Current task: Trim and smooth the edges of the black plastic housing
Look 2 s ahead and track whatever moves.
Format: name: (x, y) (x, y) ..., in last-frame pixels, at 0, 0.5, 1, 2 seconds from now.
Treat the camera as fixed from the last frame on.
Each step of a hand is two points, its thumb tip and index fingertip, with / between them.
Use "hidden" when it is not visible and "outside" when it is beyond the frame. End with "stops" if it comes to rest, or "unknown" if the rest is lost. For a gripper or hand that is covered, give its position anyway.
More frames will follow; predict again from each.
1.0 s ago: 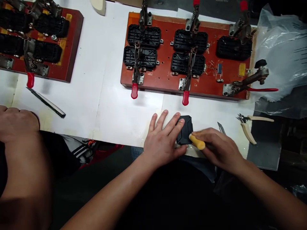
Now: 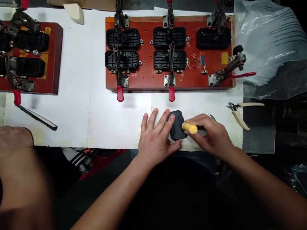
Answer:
yellow cylindrical hand tool: (189, 128) (189, 118) (187, 114) (217, 113)
right hand: (187, 131)/(187, 125) (185, 121)/(187, 116) (186, 119)/(187, 115) (211, 125)/(217, 106)

